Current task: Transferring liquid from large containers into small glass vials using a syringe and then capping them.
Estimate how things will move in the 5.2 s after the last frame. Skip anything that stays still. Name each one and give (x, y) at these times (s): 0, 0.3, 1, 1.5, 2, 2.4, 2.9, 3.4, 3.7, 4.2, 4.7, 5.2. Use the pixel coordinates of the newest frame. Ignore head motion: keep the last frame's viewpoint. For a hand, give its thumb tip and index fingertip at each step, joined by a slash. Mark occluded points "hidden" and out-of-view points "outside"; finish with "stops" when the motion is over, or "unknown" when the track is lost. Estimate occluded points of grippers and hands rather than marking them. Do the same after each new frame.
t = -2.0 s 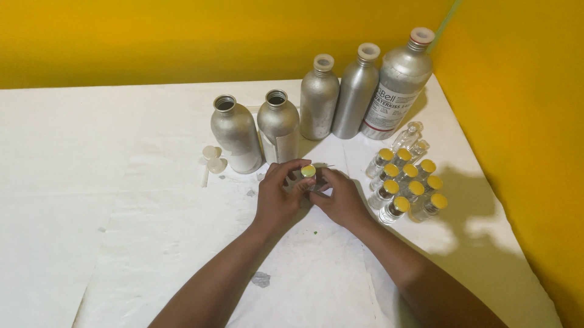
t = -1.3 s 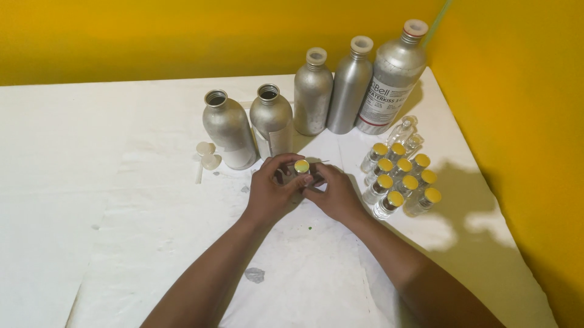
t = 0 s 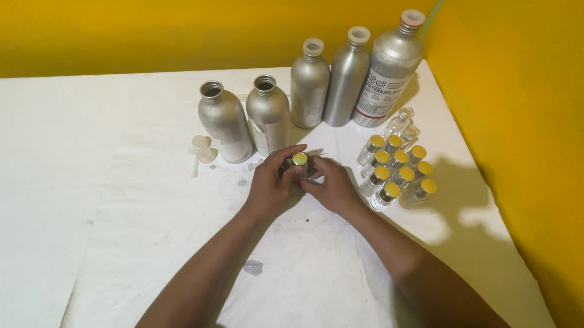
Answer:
small clear glass vial: (300, 170) (298, 171) (311, 159) (311, 166) (297, 166) (287, 165) (251, 177) (251, 177) (247, 174) (258, 170) (291, 174) (291, 175)
gold vial cap: (299, 159) (298, 160) (281, 173) (280, 174) (280, 174) (280, 174) (280, 174) (280, 174) (280, 174) (289, 177) (303, 164) (307, 161)
left hand: (302, 167)/(306, 148) (301, 167)/(304, 152) (289, 182)/(285, 164) (308, 174)/(304, 149) (298, 165)/(297, 149) (283, 156)/(295, 152) (219, 149)/(253, 167) (224, 148)/(253, 168) (217, 148)/(250, 163) (247, 150)/(264, 153) (314, 178)/(304, 157) (313, 180)/(300, 158)
right hand: (299, 182)/(303, 167) (298, 181)/(304, 167) (304, 173)/(315, 153) (299, 179)/(322, 159) (295, 186)/(310, 164) (293, 191)/(311, 166) (305, 173)/(307, 171) (309, 169)/(305, 174) (300, 173)/(302, 172) (288, 184)/(289, 165) (313, 164)/(304, 147) (316, 161)/(308, 149)

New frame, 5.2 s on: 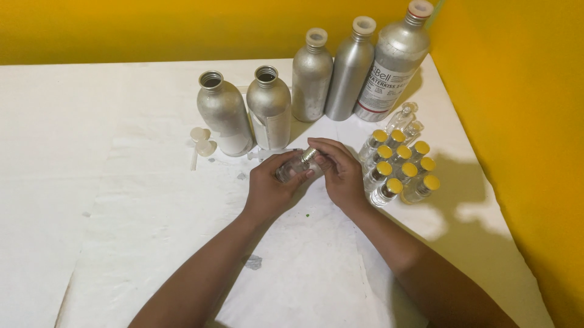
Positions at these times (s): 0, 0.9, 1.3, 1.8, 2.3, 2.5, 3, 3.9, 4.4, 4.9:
small clear glass vial: (292, 169) (293, 171) (294, 173) (299, 172) (296, 176) (295, 173) (302, 174) (435, 185) (415, 196) (410, 199)
gold vial cap: (308, 155) (309, 159) (309, 161) (313, 159) (316, 161) (315, 160) (315, 157) (455, 172) (425, 184) (420, 187)
left hand: (314, 174)/(301, 152) (315, 175)/(303, 156) (314, 177)/(303, 156) (313, 176)/(303, 152) (314, 176)/(304, 154) (314, 175)/(302, 153) (319, 186)/(303, 157) (311, 176)/(308, 163) stops
right hand: (318, 155)/(310, 142) (313, 161)/(310, 146) (310, 164)/(309, 149) (309, 164)/(315, 155) (306, 169)/(315, 160) (304, 172)/(312, 157) (306, 170)/(314, 154) (439, 183)/(451, 167) (407, 193)/(421, 184) (404, 197)/(414, 184)

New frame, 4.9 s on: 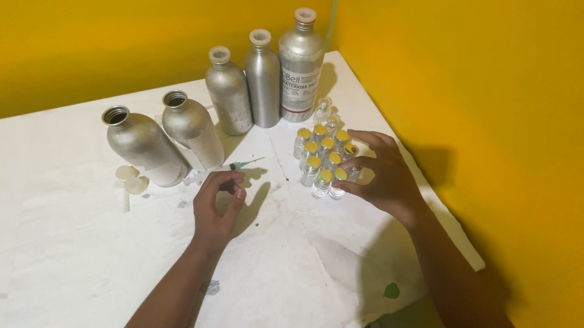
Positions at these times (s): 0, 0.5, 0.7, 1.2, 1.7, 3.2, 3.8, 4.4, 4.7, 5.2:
small clear glass vial: (353, 173) (353, 173) (353, 173) (353, 173) (355, 173) (241, 184) (243, 184) (239, 185) (243, 187) (244, 187)
gold vial cap with spray tube: (358, 167) (358, 167) (358, 167) (358, 167) (363, 167) (235, 173) (237, 173) (231, 172) (238, 172) (239, 173)
left hand: (243, 188)/(242, 176) (243, 189)/(242, 178) (244, 188)/(243, 179) (242, 188)/(243, 179) (243, 189)/(244, 180) (238, 184)/(231, 162) (242, 186)/(234, 163) (247, 184)/(226, 163) (221, 181)/(211, 171) (206, 185)/(219, 148)
right hand: (338, 186)/(343, 172) (344, 199)/(348, 166) (341, 195)/(344, 167) (345, 196)/(351, 164) (355, 187)/(357, 163) (250, 184)/(240, 162) (252, 195)/(244, 172) (245, 193)/(243, 173) (241, 195)/(244, 173) (241, 196)/(242, 173)

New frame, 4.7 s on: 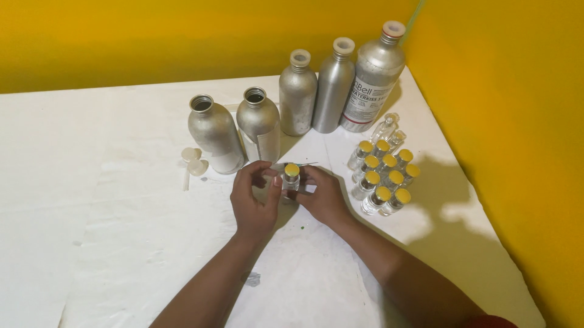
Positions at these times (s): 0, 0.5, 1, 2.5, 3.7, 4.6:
gold vial cap with spray tube: (291, 170) (292, 171) (293, 170) (202, 171) (193, 179) hidden
left hand: (281, 177)/(271, 165) (273, 179)/(282, 145) (262, 169)/(260, 171) (212, 158)/(203, 171) (216, 172)/(200, 170) (207, 166)/(187, 151)

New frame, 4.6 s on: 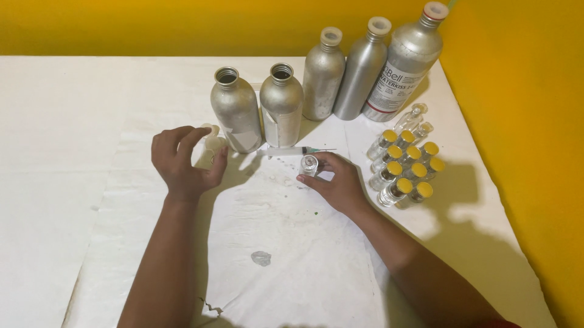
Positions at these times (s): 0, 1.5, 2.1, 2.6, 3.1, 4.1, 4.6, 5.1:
plastic syringe with needle: (288, 151) (291, 149) (302, 99) outside outside (278, 12) (277, 14) (273, 8)
left hand: (227, 145)/(208, 127) (280, 157)/(281, 145) (283, 122)/(223, 75) outside outside outside outside outside

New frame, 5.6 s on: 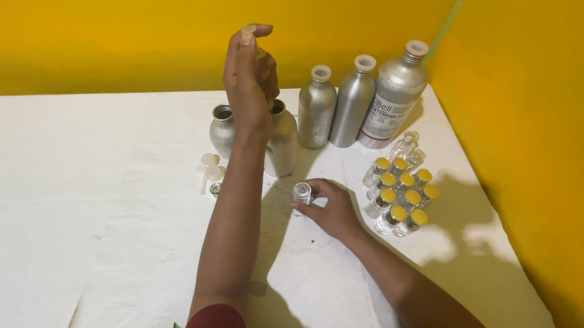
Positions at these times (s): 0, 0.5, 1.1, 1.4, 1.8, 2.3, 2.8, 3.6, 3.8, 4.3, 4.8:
small clear glass vial: (302, 194) (302, 193) (302, 194) (302, 194) (302, 194) (303, 195) (303, 195) (303, 195) (303, 195) (307, 191) (323, 178)
plastic syringe with needle: (259, 59) (262, 60) (253, 59) (252, 60) (252, 60) (254, 59) (255, 60) (269, 58) (270, 57) (269, 51) (244, 93)
left hand: (243, 40)/(267, 31) (248, 41)/(272, 28) (237, 43)/(258, 25) (232, 42)/(245, 31) (235, 43)/(254, 21) (233, 40)/(258, 32) (232, 39)/(257, 23) (254, 34)/(282, 31) (254, 34)/(283, 31) (252, 36)/(279, 31) (242, 93)/(258, 94)
right hand: (297, 207)/(302, 190) (295, 208)/(301, 189) (296, 208)/(301, 189) (296, 208)/(301, 190) (296, 208)/(301, 188) (297, 209)/(303, 189) (297, 209)/(303, 190) (298, 208)/(304, 190) (298, 208)/(304, 189) (299, 204)/(307, 184) (332, 181)/(319, 169)

